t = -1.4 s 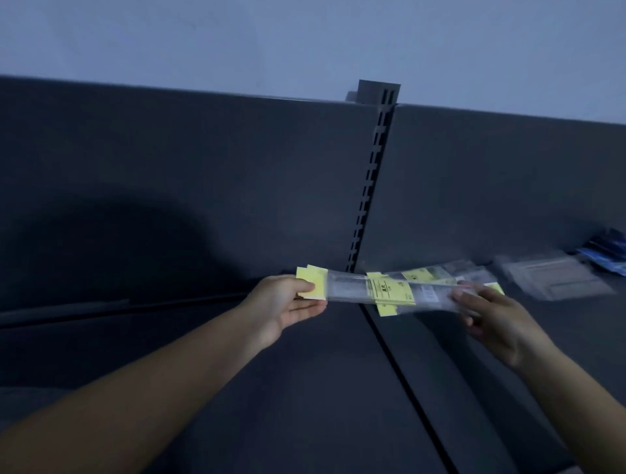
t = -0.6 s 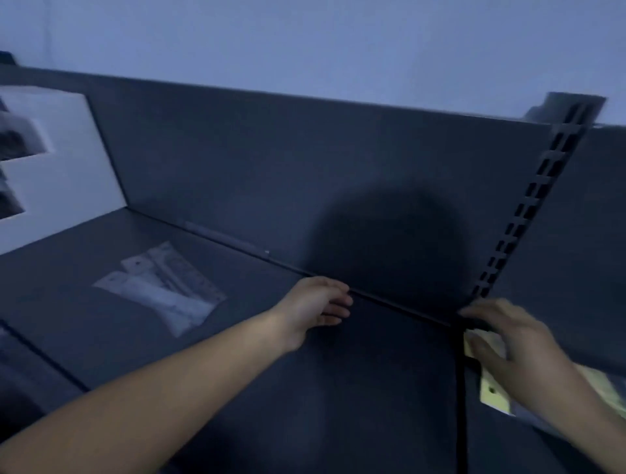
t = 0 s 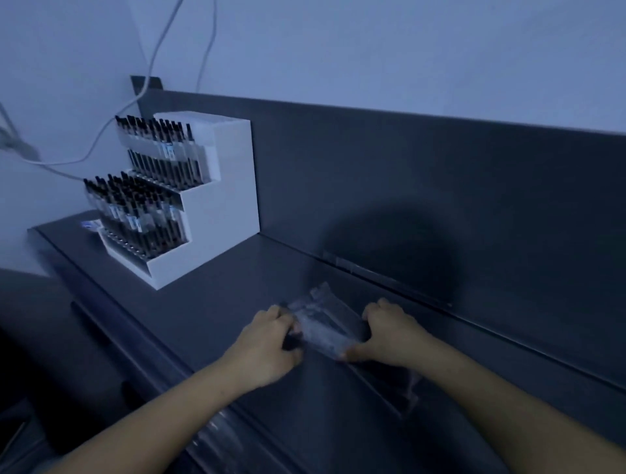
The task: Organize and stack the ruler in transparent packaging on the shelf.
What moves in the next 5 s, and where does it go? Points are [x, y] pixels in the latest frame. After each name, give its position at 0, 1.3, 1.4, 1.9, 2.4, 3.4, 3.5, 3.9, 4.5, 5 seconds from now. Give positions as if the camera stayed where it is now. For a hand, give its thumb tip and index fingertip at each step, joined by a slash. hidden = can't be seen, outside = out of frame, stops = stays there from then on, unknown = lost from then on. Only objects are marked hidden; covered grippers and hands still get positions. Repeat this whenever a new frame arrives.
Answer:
bunch of rulers in transparent packaging: [342, 342] [359, 333] [361, 294] [324, 301] [327, 304] [331, 253] [347, 261] [377, 277] [589, 383] outside
single ruler in a clear sleeve: [387, 281] [387, 281] [387, 281] [376, 272] [367, 250] [337, 257] [349, 263] [378, 279] hidden hidden
left hand: [305, 344]/[303, 325] [323, 263]/[322, 276] [330, 255]/[327, 269] [321, 289]/[332, 290] [323, 288]/[331, 288] [338, 255]/[350, 246] [355, 260]/[362, 248] [399, 274]/[408, 271] [602, 327]/[622, 346] outside
right hand: [336, 357]/[363, 322] [340, 329]/[351, 318] [345, 294]/[353, 287] [401, 283]/[408, 281] [387, 251]/[399, 259] [338, 288]/[337, 283] [343, 290]/[341, 282] [363, 309]/[359, 274] outside unknown

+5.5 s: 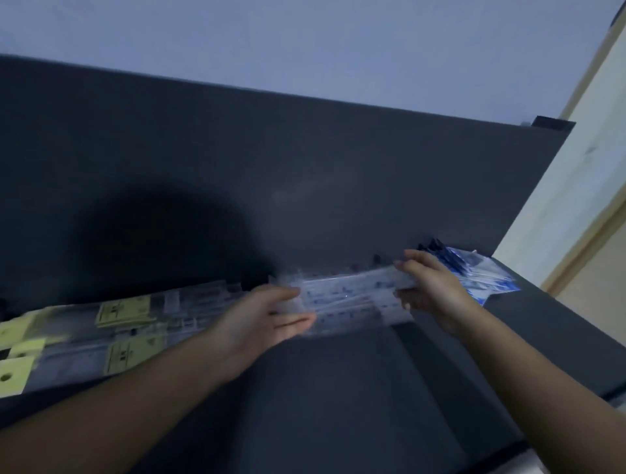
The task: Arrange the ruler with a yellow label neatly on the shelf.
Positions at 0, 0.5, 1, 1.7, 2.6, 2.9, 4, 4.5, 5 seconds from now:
stack of yellow-label rulers: [125, 335] [125, 335] [138, 333] [137, 327] [133, 337] [134, 337] [146, 315] [146, 333] [163, 353]
left hand: [303, 297]/[298, 291] [137, 353]/[139, 341] [42, 352]/[2, 314] [76, 361]/[35, 313] [99, 384]/[93, 364] [108, 393]/[84, 369] [105, 334]/[97, 313] [116, 368]/[104, 334] [110, 380]/[110, 349]
right hand: [393, 263]/[395, 254] [308, 309]/[306, 305] [195, 331]/[211, 299] [186, 329]/[214, 285] [161, 370]/[167, 338] [159, 369]/[170, 334] [159, 335]/[166, 299] [151, 361]/[150, 305] [190, 367]/[184, 333]

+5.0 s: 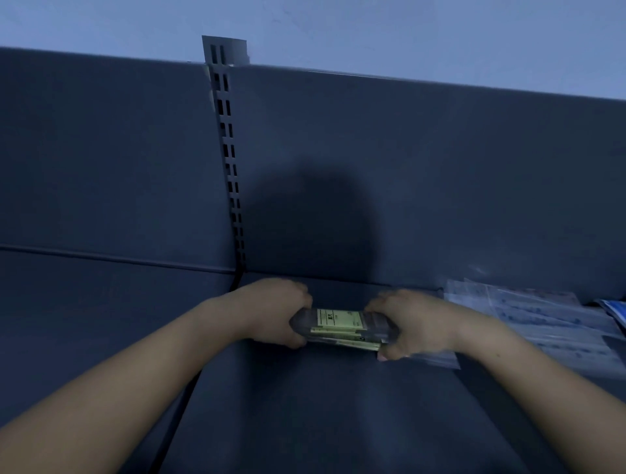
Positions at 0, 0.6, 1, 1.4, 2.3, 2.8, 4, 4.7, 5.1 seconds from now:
stack of yellow-label rulers: [341, 327] [336, 351] [335, 348] [337, 351] [340, 345] [338, 350] [324, 325] stops
left hand: [310, 337]/[307, 312] [299, 375]/[299, 346] [297, 364]/[306, 328] [322, 355]/[316, 322] [322, 366]/[322, 312] [327, 383]/[324, 301] [266, 330]/[267, 298] [268, 325]/[267, 292] [339, 344]/[334, 286]
right hand: [372, 349]/[363, 316] [400, 381]/[388, 334] [397, 361]/[385, 324] [395, 366]/[401, 324] [439, 342]/[450, 347] [427, 347]/[427, 346] [379, 350]/[386, 315] [387, 346]/[384, 305] [389, 350]/[384, 303]

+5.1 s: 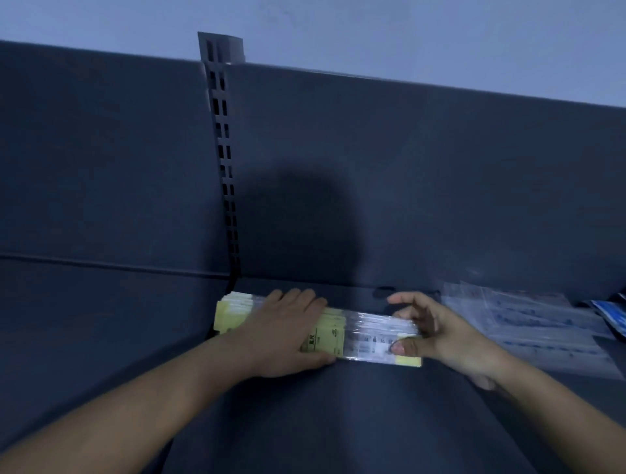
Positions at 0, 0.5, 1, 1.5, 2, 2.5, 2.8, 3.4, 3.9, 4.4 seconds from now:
stack of yellow-label rulers: [325, 332] [324, 316] [327, 296] [328, 296] [323, 300] [325, 302] [325, 304] [323, 310] [319, 316] [317, 321]
left hand: [340, 349]/[333, 289] [340, 332]/[323, 315] [304, 293]/[318, 277] [292, 289]/[310, 281] [292, 309]/[312, 280] [281, 326]/[286, 287] [282, 308]/[306, 270] [276, 319]/[299, 282] [319, 361]/[301, 292] [297, 332]/[286, 283]
right hand: [390, 354]/[383, 305] [342, 331]/[323, 286] [349, 299]/[333, 278] [370, 319]/[352, 303] [357, 310]/[335, 282] [366, 309]/[335, 272] [357, 316]/[336, 275] [360, 321]/[340, 280] [346, 355]/[341, 287] [348, 341]/[346, 289]

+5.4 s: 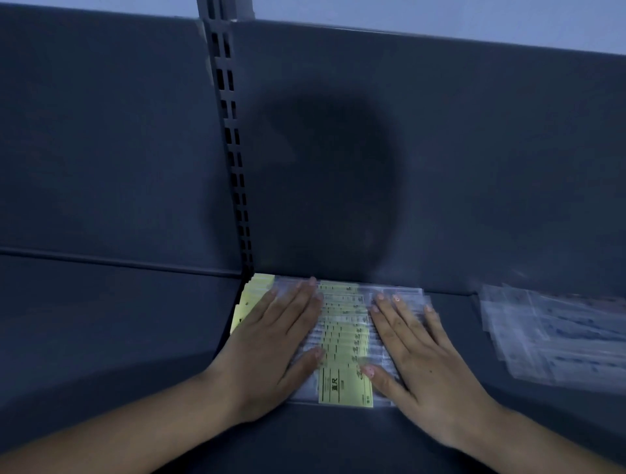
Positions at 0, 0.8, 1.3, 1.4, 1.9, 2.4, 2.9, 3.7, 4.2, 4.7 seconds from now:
stack of yellow-label rulers: [343, 338] [347, 348] [346, 357] [346, 359] [345, 364] [345, 364] [345, 364] [345, 364] [345, 364] [342, 355]
single yellow-label ruler: hidden [344, 324] [344, 324] [344, 324] [341, 325] [341, 318] [339, 317] [344, 294] [342, 409] [338, 400]
left hand: [319, 338]/[311, 297] [316, 393]/[313, 332] [317, 405]/[312, 348] [315, 382]/[310, 341] [314, 315]/[306, 298] [319, 310]/[308, 302] [317, 307]/[313, 300] [325, 289]/[316, 293] [303, 401]/[284, 413] [298, 417]/[293, 404]
right hand: [365, 357]/[376, 310] [378, 391]/[380, 333] [389, 395]/[370, 323] [389, 348]/[380, 304] [388, 333]/[393, 314] [389, 314]/[395, 315] [384, 324]/[386, 305] [401, 292]/[404, 300] [410, 421]/[430, 435] [394, 431]/[379, 398]

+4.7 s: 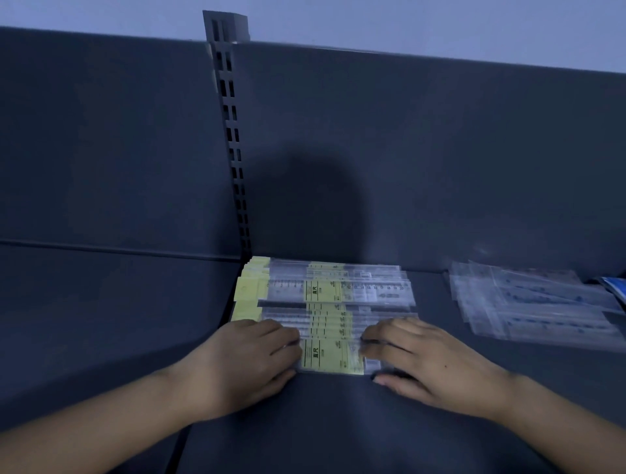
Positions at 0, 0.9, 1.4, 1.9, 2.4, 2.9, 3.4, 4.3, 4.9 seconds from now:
single yellow-label ruler: [327, 355] [330, 344] [331, 342] [331, 340] [329, 342] [325, 348] stops
single yellow-label ruler: hidden hidden hidden [328, 280] [329, 286] [329, 285] [328, 268] [331, 283] [323, 278]
left hand: [293, 366]/[288, 359] [309, 314]/[289, 323] [315, 320]/[298, 306] [313, 319]/[292, 305] [323, 314]/[312, 294] [305, 279]/[302, 261] [305, 259]/[302, 260] [303, 280]/[303, 263] [309, 282]/[311, 264]
right hand: [372, 373]/[360, 351] [351, 325]/[353, 309] [349, 326]/[357, 302] [349, 323]/[357, 300] [372, 282]/[375, 269] [371, 287]/[384, 274] [376, 268]/[384, 273] [374, 294]/[372, 277] [365, 294]/[362, 283]

